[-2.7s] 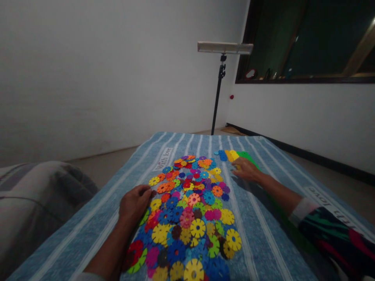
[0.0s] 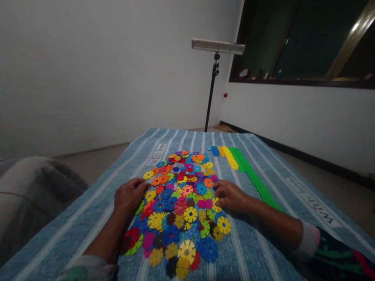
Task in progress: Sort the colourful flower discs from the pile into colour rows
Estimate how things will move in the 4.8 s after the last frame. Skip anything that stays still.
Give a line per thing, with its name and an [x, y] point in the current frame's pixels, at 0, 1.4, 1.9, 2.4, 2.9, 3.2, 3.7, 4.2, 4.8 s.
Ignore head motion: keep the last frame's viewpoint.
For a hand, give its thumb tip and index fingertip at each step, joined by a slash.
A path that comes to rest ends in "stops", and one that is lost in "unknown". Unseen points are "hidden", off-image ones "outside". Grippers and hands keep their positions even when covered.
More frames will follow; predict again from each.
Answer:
yellow flower disc: [217, 205] [235, 168] [235, 168] [235, 168] hidden hidden hidden hidden hidden
yellow flower disc: [223, 225] [223, 225] [224, 226] [225, 223] [236, 168] stops
right hand: [216, 206]/[217, 204] [223, 190]/[224, 190] [223, 236]/[221, 225] [223, 225]/[224, 226] [236, 166]/[235, 168] [236, 164]/[234, 166] [237, 162]/[235, 164] [220, 218]/[218, 223] [218, 219]/[216, 221]

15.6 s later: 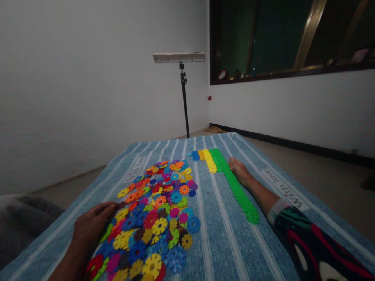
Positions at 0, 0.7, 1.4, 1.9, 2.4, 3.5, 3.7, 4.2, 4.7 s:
right hand: [230, 158]/[227, 162] [232, 159]/[229, 162] [246, 172]/[238, 171] [248, 178]/[240, 175] [246, 177]/[239, 173] [242, 172]/[236, 169] [241, 170]/[236, 168] [239, 166]/[233, 166] [236, 161]/[232, 163]

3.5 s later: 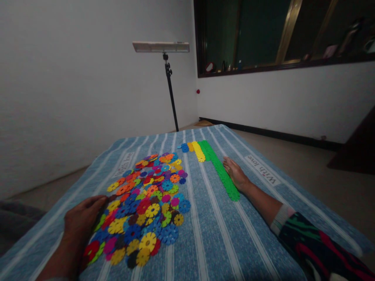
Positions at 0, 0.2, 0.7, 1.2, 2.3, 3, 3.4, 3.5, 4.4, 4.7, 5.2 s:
right hand: [226, 159]/[222, 158] [225, 158]/[221, 157] [223, 154]/[219, 155] [221, 151]/[218, 153] [217, 144]/[216, 149] [216, 142]/[214, 146] [216, 141]/[214, 144] [216, 141]/[214, 143] [215, 138]/[213, 142] [218, 137]/[215, 141] [210, 141]/[207, 144]

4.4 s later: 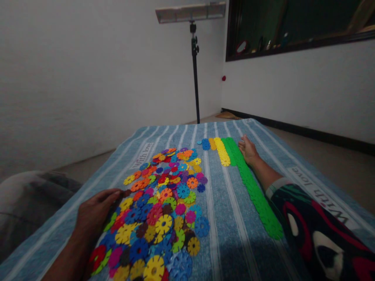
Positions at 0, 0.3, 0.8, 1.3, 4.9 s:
right hand: [244, 135]/[240, 139] [248, 134]/[244, 138] [240, 139]/[235, 142] [238, 144]/[232, 146] [232, 147]/[232, 154]

